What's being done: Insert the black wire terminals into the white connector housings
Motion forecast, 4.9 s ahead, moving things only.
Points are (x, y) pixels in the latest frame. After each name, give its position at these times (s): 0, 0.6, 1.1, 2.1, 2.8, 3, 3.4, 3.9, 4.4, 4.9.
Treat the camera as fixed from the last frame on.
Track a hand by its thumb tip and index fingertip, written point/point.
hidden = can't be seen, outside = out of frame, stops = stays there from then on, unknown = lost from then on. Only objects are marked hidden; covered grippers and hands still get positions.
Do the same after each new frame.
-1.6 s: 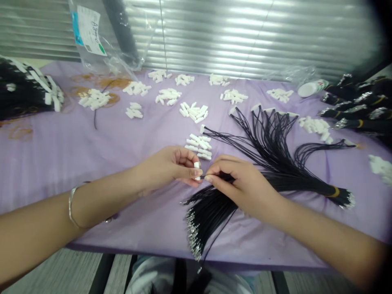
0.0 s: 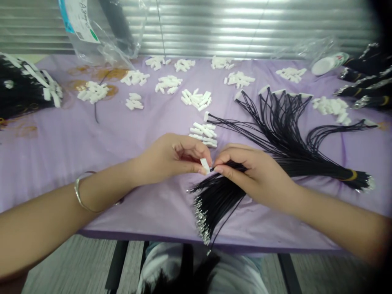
white connector housing: (205, 166) (207, 163) (199, 138) (203, 150) (207, 158) (208, 159) (208, 159) (206, 160) (200, 149) (201, 150)
black wire with metal terminal: (233, 166) (232, 165) (229, 149) hidden hidden hidden hidden hidden hidden hidden
black wire with metal terminal: hidden hidden (218, 181) (234, 152) (239, 154) (239, 156) (238, 154) (236, 165) (217, 147) (222, 145)
left hand: (209, 172)/(212, 166) (211, 171)/(212, 165) (204, 141)/(211, 131) (211, 153)/(212, 143) (213, 158)/(216, 152) (215, 161)/(219, 153) (215, 159)/(220, 152) (212, 152)/(217, 154) (210, 149)/(208, 144) (208, 149)/(212, 142)
right hand: (218, 167)/(217, 172) (214, 167)/(214, 172) (211, 183)/(208, 183) (229, 158)/(233, 163) (225, 156)/(225, 160) (224, 159)/(226, 163) (221, 158)/(222, 163) (216, 162)/(215, 168) (215, 173)/(208, 169) (221, 167)/(216, 166)

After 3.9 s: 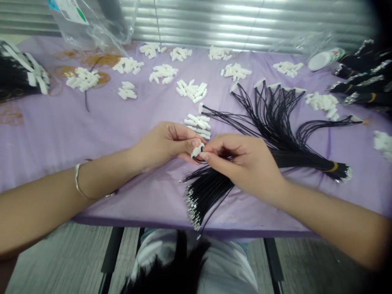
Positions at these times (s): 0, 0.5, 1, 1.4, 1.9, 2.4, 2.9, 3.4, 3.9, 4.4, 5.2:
white connector housing: (197, 150) (192, 140) (193, 141) (197, 147) (197, 148) (199, 152) (195, 138) (196, 141) (191, 141) (193, 145) (192, 142)
black wire with metal terminal: (225, 155) (208, 138) (213, 137) hidden hidden hidden hidden hidden hidden hidden hidden
black wire with metal terminal: hidden (210, 158) (215, 152) (226, 146) (227, 144) (226, 148) hidden hidden hidden hidden hidden
black wire with metal terminal: hidden hidden hidden hidden hidden hidden hidden (208, 167) (223, 155) (227, 152) (221, 155)
left hand: (203, 143)/(208, 145) (202, 140)/(200, 135) (200, 140)/(203, 134) (204, 148)/(208, 141) (203, 147)/(207, 139) (205, 152)/(206, 144) (199, 140)/(203, 130) (200, 140)/(198, 138) (198, 143)/(196, 140) (200, 146)/(200, 141) (200, 143)/(196, 139)
right hand: (207, 153)/(206, 158) (205, 163)/(199, 160) (211, 157)/(206, 156) (216, 146)/(219, 150) (216, 144)/(220, 149) (211, 147)/(213, 153) (211, 157)/(211, 159) (203, 168)/(201, 168) (212, 159)/(207, 158) (216, 156)/(218, 163) (210, 157)/(210, 160)

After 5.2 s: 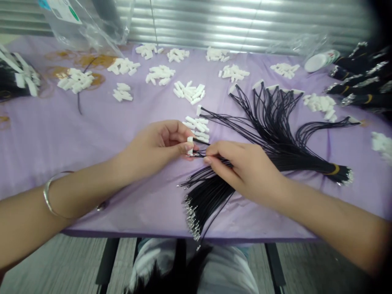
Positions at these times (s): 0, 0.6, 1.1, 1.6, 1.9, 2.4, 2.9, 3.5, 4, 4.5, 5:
right hand: (210, 162)/(210, 165) (220, 166)/(225, 172) (220, 165)/(225, 170) (219, 167)/(224, 171) (214, 164)/(215, 169) (213, 162)/(212, 169) (211, 158)/(213, 167) (209, 158)/(205, 164) (209, 157)/(209, 162) (207, 156)/(206, 162) (203, 155)/(200, 159)

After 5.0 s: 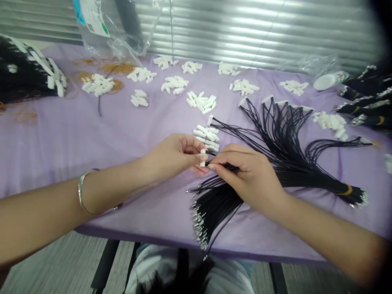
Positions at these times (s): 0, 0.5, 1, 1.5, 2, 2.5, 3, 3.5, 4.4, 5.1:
white connector housing: (203, 158) (207, 160) (212, 158) (214, 161) (210, 146) (206, 149) (206, 154) (209, 157) (212, 164) (210, 168)
black wire with metal terminal: (230, 167) (234, 168) (239, 168) (239, 171) (235, 157) hidden hidden hidden hidden hidden
black wire with metal terminal: hidden hidden hidden hidden hidden (218, 182) (239, 162) (240, 159) (243, 161) (241, 170)
left hand: (210, 159)/(209, 154) (208, 166)/(220, 152) (215, 166)/(220, 152) (217, 167)/(221, 155) (214, 154)/(220, 141) (210, 153)/(216, 142) (213, 157)/(218, 148) (216, 161)/(220, 153) (215, 166)/(223, 158) (216, 165)/(220, 164)
right hand: (214, 163)/(210, 167) (219, 170)/(218, 174) (222, 167)/(222, 172) (223, 169)/(220, 175) (229, 169)/(222, 159) (211, 182)/(211, 187) (226, 163)/(227, 170) (228, 158)/(230, 166) (228, 160)/(232, 168) (227, 168)/(228, 174)

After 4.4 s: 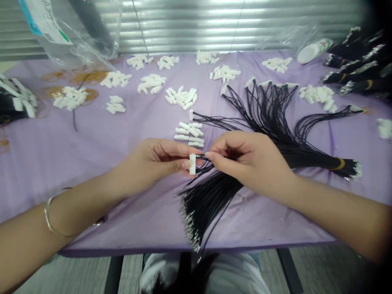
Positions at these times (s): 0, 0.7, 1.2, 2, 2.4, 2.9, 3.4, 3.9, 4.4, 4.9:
white connector housing: (192, 164) (193, 169) (193, 170) (184, 149) (182, 148) (186, 154) (188, 158) (189, 165) (183, 151) (229, 110)
black wire with metal terminal: (225, 156) (225, 165) (222, 164) hidden hidden hidden hidden hidden hidden hidden
black wire with metal terminal: hidden hidden hidden (211, 175) (217, 161) (224, 154) (224, 152) (225, 157) hidden hidden
left hand: (196, 166)/(204, 156) (198, 165)/(204, 162) (198, 166)/(204, 163) (187, 143)/(192, 139) (185, 141)/(193, 140) (190, 151)/(194, 146) (192, 155)/(197, 149) (195, 164)/(198, 160) (189, 148)/(192, 142) (198, 179)/(209, 140)
right hand: (210, 157)/(215, 164) (211, 165)/(212, 171) (204, 164)/(206, 172) (198, 174)/(198, 178) (202, 166)/(197, 169) (208, 160)/(208, 162) (210, 156)/(213, 161) (208, 160)/(209, 164) (206, 184)/(204, 183) (219, 139)/(234, 146)

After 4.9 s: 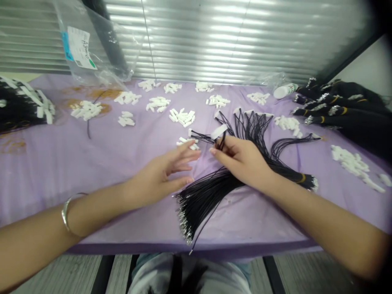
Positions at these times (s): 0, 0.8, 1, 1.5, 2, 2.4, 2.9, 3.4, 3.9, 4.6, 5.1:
white connector housing: hidden (191, 156) (191, 156) (193, 157) (181, 156) (183, 157) (183, 158) (184, 156) (184, 159) (185, 162) (188, 170)
black wire with metal terminal: hidden hidden hidden hidden (201, 187) (203, 184) (207, 175) (211, 165) (211, 166) stops
left hand: (195, 182)/(204, 152) (189, 205)/(202, 205) (192, 194)/(202, 195) (190, 160)/(189, 155) (184, 158)/(188, 152) (186, 159)/(186, 153) (186, 160)/(187, 156) (185, 157)/(187, 152) (187, 160)/(187, 156) (189, 165)/(186, 158) (191, 171)/(189, 166)
right hand: (212, 152)/(223, 158) (288, 120)/(311, 125) (212, 143)/(216, 140) (196, 159)/(191, 157) (192, 194)/(193, 193) (194, 190)/(196, 192) (193, 179)/(188, 180) (196, 167)/(198, 171) (197, 168)/(201, 172) (198, 170)/(200, 173) (196, 169)/(198, 174)

